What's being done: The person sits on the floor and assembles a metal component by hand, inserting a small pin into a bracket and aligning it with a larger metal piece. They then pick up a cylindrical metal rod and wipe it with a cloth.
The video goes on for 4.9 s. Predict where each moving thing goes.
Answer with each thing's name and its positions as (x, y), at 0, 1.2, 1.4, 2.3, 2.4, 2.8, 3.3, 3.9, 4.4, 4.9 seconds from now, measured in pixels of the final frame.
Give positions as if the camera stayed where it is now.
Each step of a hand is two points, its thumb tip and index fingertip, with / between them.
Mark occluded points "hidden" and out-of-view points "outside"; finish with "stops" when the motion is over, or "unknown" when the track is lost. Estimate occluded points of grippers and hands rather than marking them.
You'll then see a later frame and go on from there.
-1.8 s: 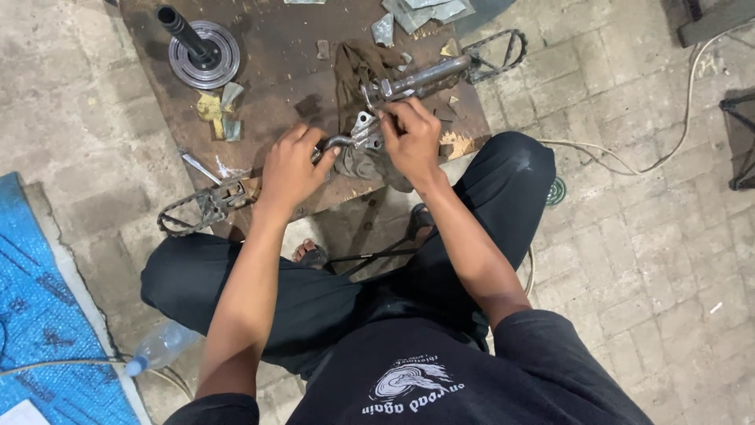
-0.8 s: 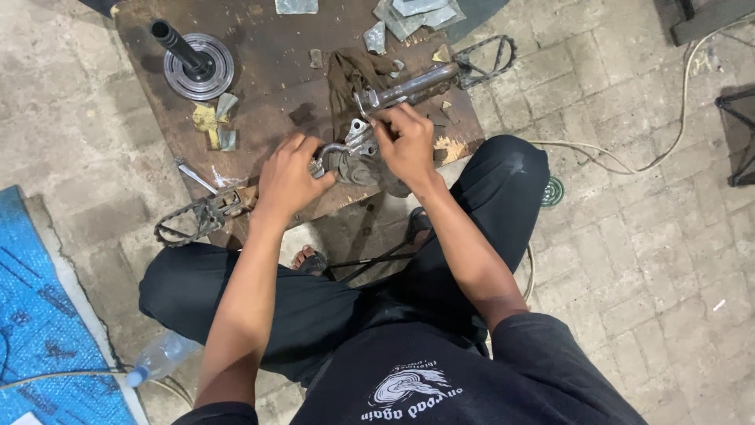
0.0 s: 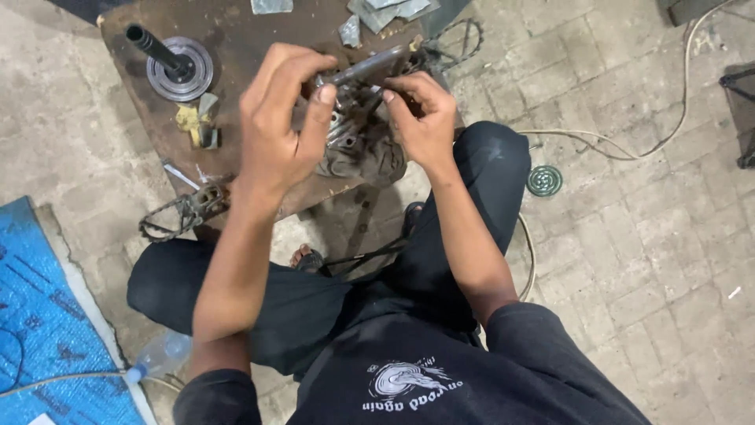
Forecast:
metal footpeg assembly with bent rod: (357, 73) (373, 66) (369, 70) (375, 88) (380, 88) (381, 89) (380, 91) (385, 93) (382, 93) (379, 95)
left hand: (329, 85)/(329, 56) (325, 72)/(348, 88) (333, 76)/(349, 69) (347, 99)/(376, 76) (348, 102)/(378, 77) (348, 103)/(378, 77) (347, 102)/(376, 76) (351, 108)/(379, 84) stops
right hand: (389, 95)/(386, 88) (420, 44)/(412, 32) (409, 57)/(407, 45) (411, 82)/(413, 73) (416, 82)/(420, 74) (416, 85)/(419, 78) (416, 86)/(419, 78) (434, 85)/(436, 78) (432, 87)/(434, 78) (428, 89)/(429, 82)

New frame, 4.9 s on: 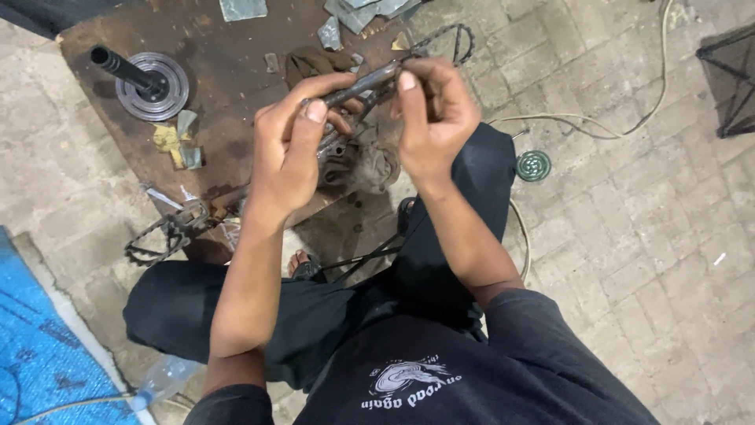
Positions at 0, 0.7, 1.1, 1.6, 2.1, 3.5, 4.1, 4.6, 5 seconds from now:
right hand: (410, 74)/(410, 67) (404, 77)/(410, 70) (397, 76)/(402, 70) (389, 77)/(393, 71) (387, 76)/(393, 70) (393, 76)/(396, 66) (395, 74)/(399, 65) (402, 69)/(406, 62) (408, 72)/(411, 62)

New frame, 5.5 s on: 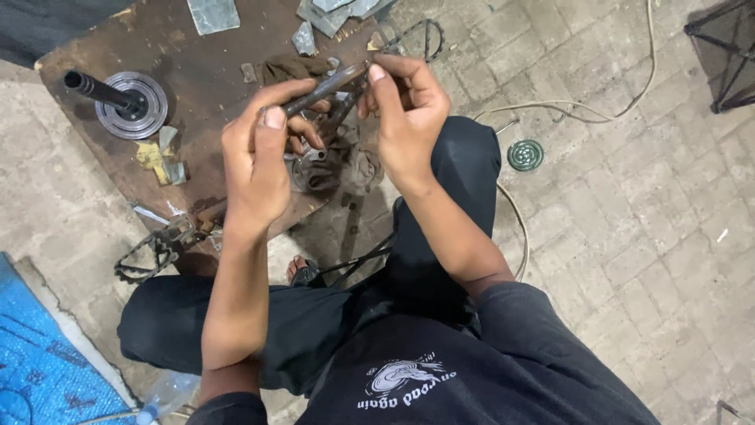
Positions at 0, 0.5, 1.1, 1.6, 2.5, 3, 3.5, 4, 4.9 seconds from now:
metal footpeg assembly with bent rod: (324, 89) (330, 90) (329, 129) (327, 132) (332, 127) (339, 125) (333, 123) (324, 122) (348, 134)
left hand: (278, 109)/(310, 82) (285, 111)/(315, 86) (295, 162)/(323, 129) (289, 161)/(322, 132) (300, 153)/(330, 122) (305, 151)/(335, 118) (300, 147)/(332, 94) (303, 147)/(348, 107) (325, 187)/(367, 148)
right hand: (379, 70)/(375, 62) (381, 69)/(377, 60) (378, 99)/(374, 95) (376, 108)/(376, 103) (376, 114)/(375, 110) (380, 110)/(379, 103) (376, 112)/(375, 101) (364, 110)/(359, 105) (339, 153)/(326, 147)

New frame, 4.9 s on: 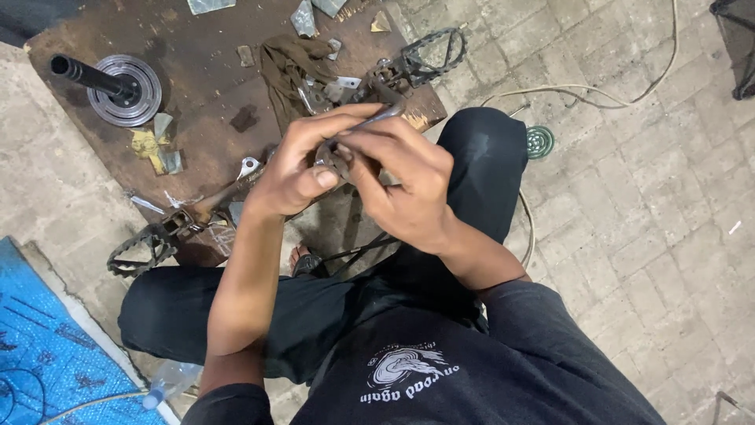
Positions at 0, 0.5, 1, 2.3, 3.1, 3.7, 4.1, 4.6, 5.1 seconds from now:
metal footpeg assembly with bent rod: (359, 125) (359, 125) (354, 128) (346, 124) (342, 124) (339, 120) (347, 121) (344, 116) (340, 115)
left hand: (333, 184)/(378, 138) (331, 179)/(377, 132) (323, 184)/(375, 137) (305, 186)/(372, 116) (306, 184)/(373, 113) (303, 179)/(370, 109) (318, 171)/(370, 102) (308, 164)/(370, 98) (312, 155)/(371, 97)
right hand: (349, 146)/(334, 141) (348, 148)/(332, 143) (343, 159)/(331, 155) (341, 153)/(332, 153) (335, 157)/(322, 157) (335, 147)/(322, 146) (337, 148)/(325, 143) (340, 139)/(323, 138) (358, 130)/(351, 128)

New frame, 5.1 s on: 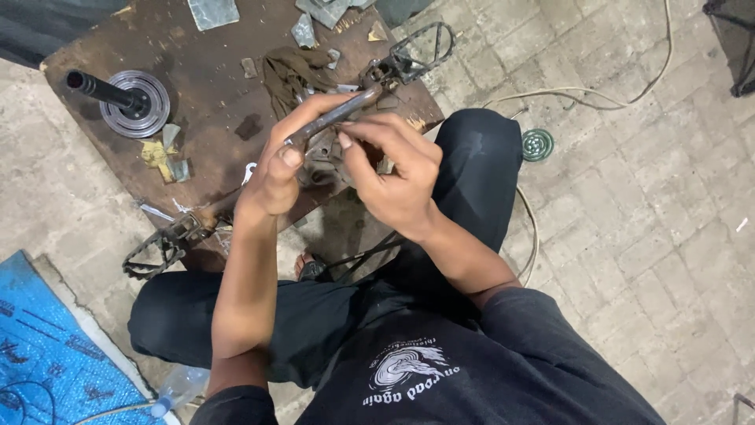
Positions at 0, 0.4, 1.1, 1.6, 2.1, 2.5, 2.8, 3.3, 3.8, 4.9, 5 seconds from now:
metal footpeg assembly with bent rod: (329, 118) (328, 116) (306, 95) (299, 95) (300, 97) (300, 98) (300, 99) (298, 102) (302, 100) (307, 117) (310, 119)
left hand: (303, 156)/(359, 101) (293, 153)/(353, 100) (266, 125)/(303, 78) (264, 119)/(297, 81) (262, 125)/(300, 84) (266, 128)/(300, 84) (273, 133)/(300, 87) (271, 132)/(299, 89) (275, 133)/(301, 88) (278, 155)/(328, 98) (276, 162)/(333, 101)
right hand: (347, 131)/(340, 129) (410, 106)/(404, 80) (359, 149)/(353, 143) (379, 139)/(373, 131) (333, 160)/(325, 156) (337, 169)/(330, 165) (342, 166)/(334, 165) (341, 171)/(333, 161) (347, 165)/(342, 154) (398, 94)/(398, 88) (391, 94)/(393, 85)

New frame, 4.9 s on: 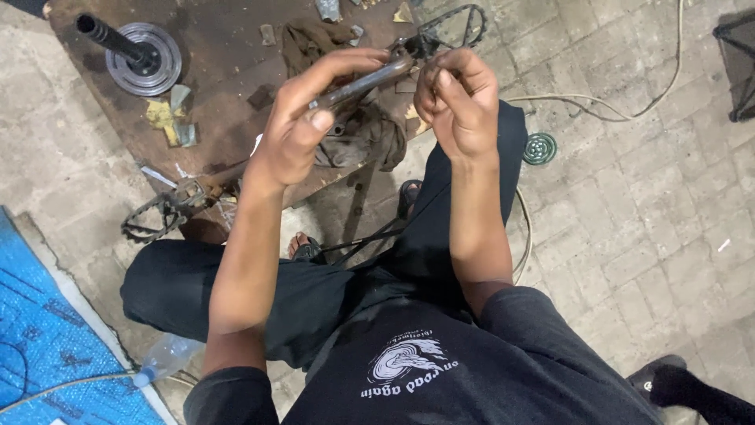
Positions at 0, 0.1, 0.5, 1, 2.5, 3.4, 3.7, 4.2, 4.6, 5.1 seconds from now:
metal footpeg assembly with bent rod: (360, 86) (363, 89) (363, 99) (357, 99) (366, 134) (347, 156) (357, 163) (377, 172) (351, 164) (344, 145)
left hand: (329, 120)/(379, 71) (328, 127)/(385, 74) (329, 140)/(394, 81) (324, 143)/(389, 80) (337, 170)/(355, 167) (324, 194)/(339, 192) (336, 215)/(345, 196) (364, 225)/(352, 209) (331, 209)/(335, 197) (311, 189)/(319, 178)
right hand: (439, 78)/(438, 72) (431, 77)/(434, 69) (419, 77)/(416, 67) (409, 88)/(407, 78) (399, 85)/(395, 80) (388, 118)/(382, 115) (385, 121)/(377, 117) (402, 131)/(398, 122) (388, 128)/(393, 121) (387, 116)/(388, 110)

